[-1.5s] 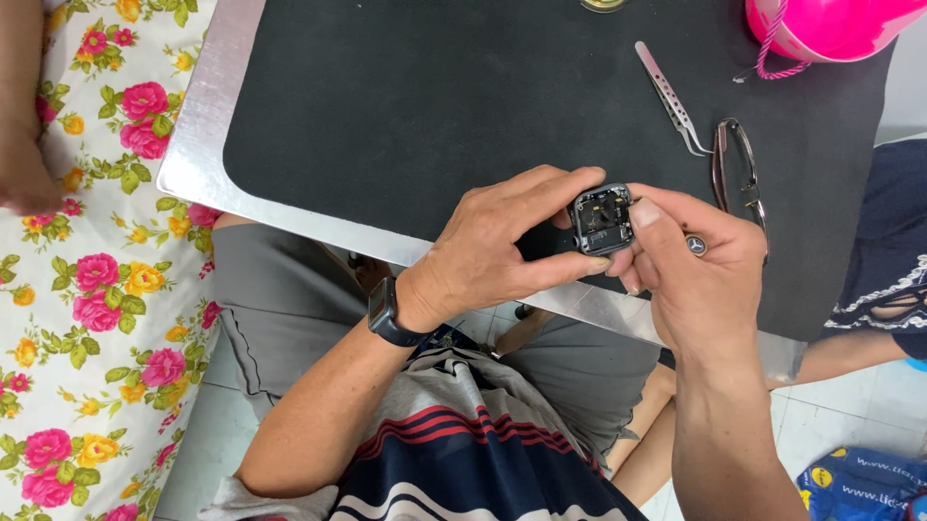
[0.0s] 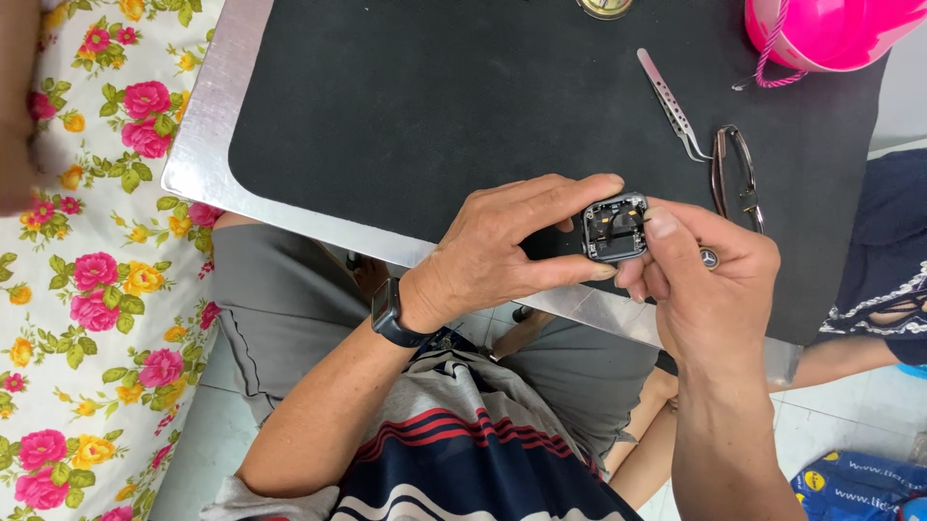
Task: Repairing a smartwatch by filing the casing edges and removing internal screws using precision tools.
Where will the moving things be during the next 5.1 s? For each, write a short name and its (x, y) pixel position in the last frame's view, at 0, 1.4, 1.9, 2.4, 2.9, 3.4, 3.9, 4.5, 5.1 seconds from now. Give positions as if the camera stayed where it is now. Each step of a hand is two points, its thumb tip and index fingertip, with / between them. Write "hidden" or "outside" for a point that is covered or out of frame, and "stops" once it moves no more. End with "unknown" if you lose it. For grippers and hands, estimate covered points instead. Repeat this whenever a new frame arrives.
opened smartwatch case: (614, 229) (609, 216) (613, 226) (612, 246) (602, 240) (603, 233) (606, 226) (598, 216) (596, 214)
brass precision screwdriver: (705, 259) (694, 259) (677, 276) (714, 272) (668, 272) (659, 274) (638, 279) (626, 278) (621, 280)
left hand: (603, 261)/(615, 185) (585, 249)/(613, 168) (583, 250)/(622, 185) (574, 239)/(612, 208) (571, 228)/(607, 203) (569, 223)/(607, 199) (565, 220)/(601, 191) (584, 252)/(595, 177) (582, 249)/(594, 178)
right hand: (658, 213)/(632, 200) (644, 212)/(635, 182) (617, 214)/(637, 201) (649, 218)/(639, 236) (633, 214)/(613, 188) (636, 198)/(613, 186) (648, 184)/(611, 184) (644, 182)/(605, 184) (644, 182)/(601, 183)

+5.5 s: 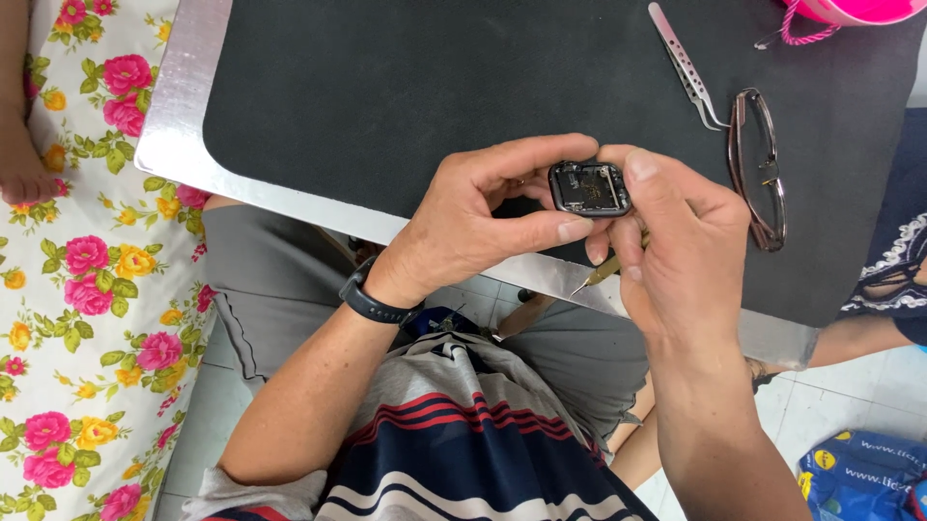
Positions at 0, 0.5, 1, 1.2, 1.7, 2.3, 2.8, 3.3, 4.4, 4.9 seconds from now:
opened smartwatch case: (589, 190) (586, 186) (585, 191) (586, 195) (598, 209) stops
brass precision screwdriver: (617, 259) (621, 256) (648, 250) (658, 250) (686, 256) (687, 254) (664, 255) (649, 263) (669, 262) (665, 261)
left hand: (577, 226)/(588, 144) (580, 230)/(587, 132) (583, 236)/(595, 150) (584, 240)/(598, 150) (592, 253)/(613, 167) (589, 253)/(613, 166) (581, 247)/(602, 168) (584, 246)/(607, 172) (587, 243)/(610, 162) (589, 246)/(608, 158)
right hand: (642, 157)/(595, 154) (638, 156)/(599, 154) (641, 162)/(606, 152) (643, 168)/(616, 153) (658, 175)/(628, 162) (655, 175)/(630, 162) (651, 175)/(625, 161) (653, 181)/(616, 173) (659, 189)/(626, 178) (655, 186)/(623, 181)

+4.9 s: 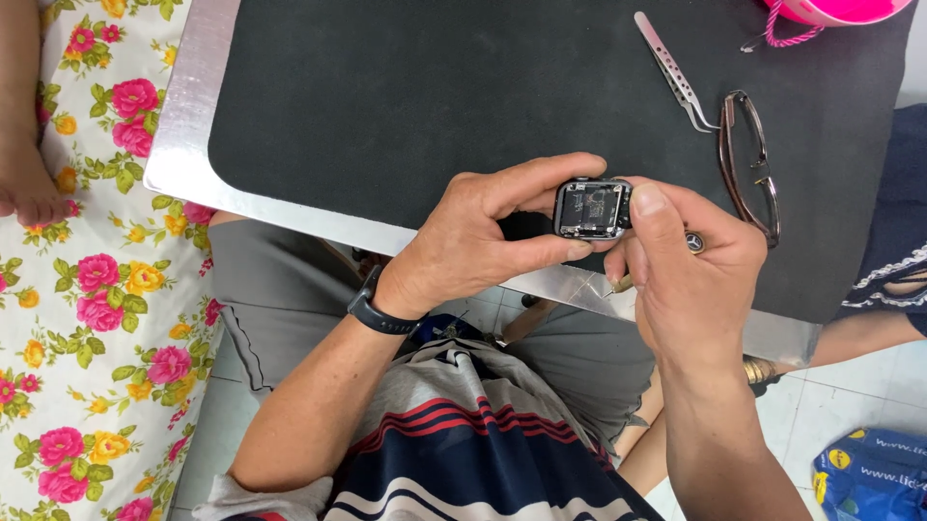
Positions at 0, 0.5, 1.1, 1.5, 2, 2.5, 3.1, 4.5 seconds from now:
opened smartwatch case: (592, 208) (594, 211) (595, 213) (594, 215) (596, 221) (596, 220) (598, 219) (601, 228)
brass precision screwdriver: (659, 262) (660, 266) (667, 267) (668, 270) (680, 276) (686, 275) (684, 278) (718, 288)
right hand: (646, 190)/(615, 186) (649, 194)/(618, 186) (653, 196)/(620, 190) (652, 199)/(621, 190) (656, 211)/(631, 195) (658, 211)/(633, 197) (658, 215)/(636, 196) (646, 214)/(641, 224)

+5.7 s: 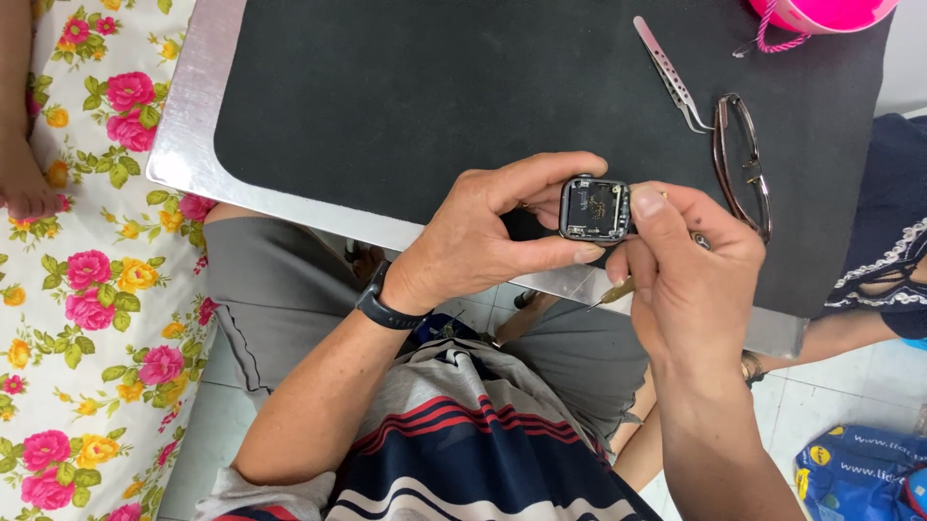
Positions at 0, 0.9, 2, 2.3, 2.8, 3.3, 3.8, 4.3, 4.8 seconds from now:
opened smartwatch case: (595, 210) (585, 204) (585, 212) (595, 213) (596, 221) (590, 216) (574, 221) stops
brass precision screwdriver: (637, 279) (591, 295) (590, 300) (598, 297) (602, 299) (598, 302) (663, 264) (691, 252) (682, 255)
left hand: (593, 255)/(603, 170) (600, 227)/(587, 177) (599, 256)/(610, 162) (600, 273)/(617, 162) (591, 256)/(619, 172) (587, 254)/(613, 166) (595, 258)/(607, 168) (584, 248)/(600, 178) (575, 246)/(598, 181)
right hand: (647, 191)/(626, 196) (576, 245)/(574, 240) (570, 239)/(603, 260) (570, 221)/(549, 229) (577, 242)/(564, 250) (575, 232)/(573, 248) (629, 207)/(613, 205) (642, 196)/(633, 182) (627, 199)/(619, 191)

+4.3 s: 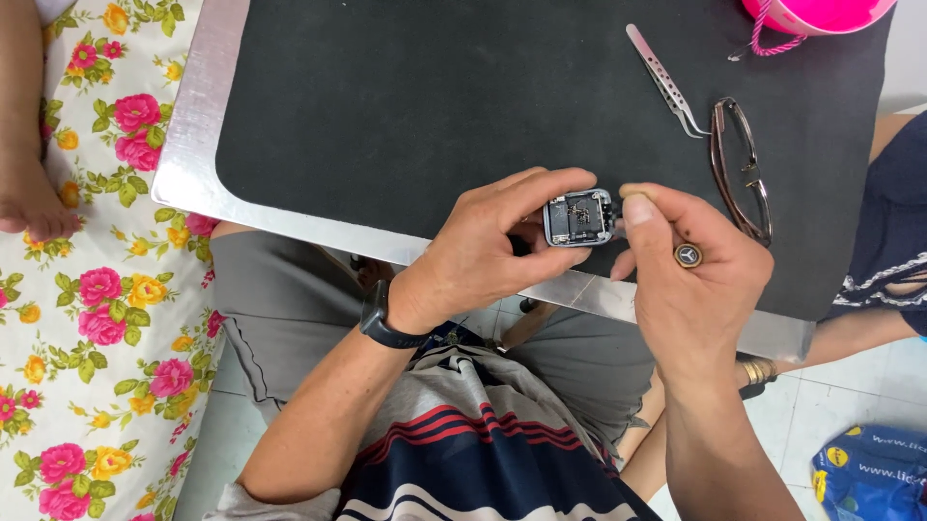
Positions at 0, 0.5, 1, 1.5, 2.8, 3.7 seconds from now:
left hand: (581, 253)/(595, 184) (572, 251)/(592, 187) (576, 237)/(598, 194) stops
right hand: (637, 201)/(628, 187) (622, 204)/(614, 196) (629, 208)/(623, 201) (627, 210)/(618, 207) (631, 209)/(620, 206) (630, 204)/(614, 210)

